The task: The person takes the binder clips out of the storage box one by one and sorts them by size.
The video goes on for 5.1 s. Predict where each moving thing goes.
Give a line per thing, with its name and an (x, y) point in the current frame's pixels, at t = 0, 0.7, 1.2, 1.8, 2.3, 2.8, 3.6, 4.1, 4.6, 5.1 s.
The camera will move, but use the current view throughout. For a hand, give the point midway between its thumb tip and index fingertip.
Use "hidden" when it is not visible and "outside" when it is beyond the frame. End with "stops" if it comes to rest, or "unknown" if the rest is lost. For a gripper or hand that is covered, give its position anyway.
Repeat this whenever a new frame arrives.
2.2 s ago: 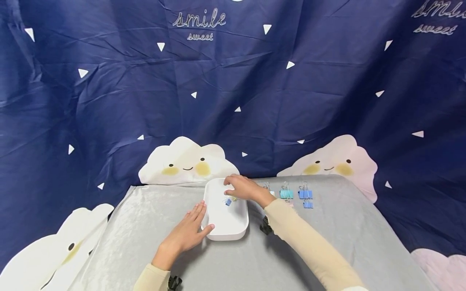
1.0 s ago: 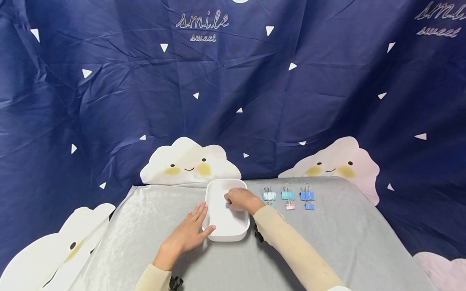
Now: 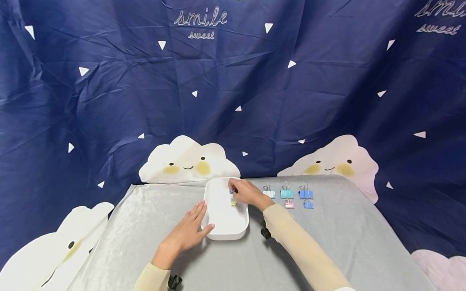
small blue binder clip: (232, 192) (233, 194) (237, 195) (256, 196) (276, 199) (286, 205) (291, 216) stops
right hand: (239, 192) (236, 192) (242, 193) (261, 195) (280, 199) (292, 207) (298, 215) (298, 214) (298, 212) (277, 193)

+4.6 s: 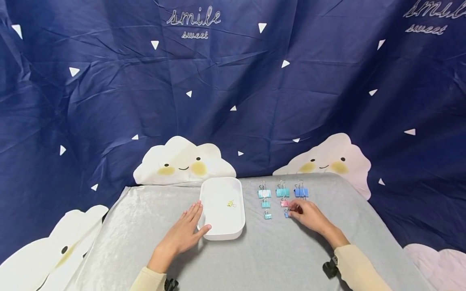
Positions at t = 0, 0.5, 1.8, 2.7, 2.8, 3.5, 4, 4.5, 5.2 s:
small yellow binder clip: (230, 204) (230, 204) hidden hidden hidden (229, 202) (230, 200) (234, 201) (241, 199)
right hand: (294, 210) (273, 191) (230, 202) (236, 203) (236, 203) (233, 203) (233, 199) (236, 200) (246, 197)

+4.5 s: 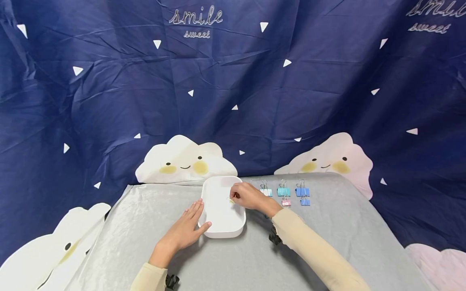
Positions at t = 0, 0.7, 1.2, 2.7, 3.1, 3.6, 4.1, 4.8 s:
small yellow binder clip: (235, 200) (242, 198) (256, 197) (294, 204) (301, 206) (309, 212) stops
right hand: (237, 198) (247, 196) (261, 194) (302, 203) (310, 205) (316, 211) stops

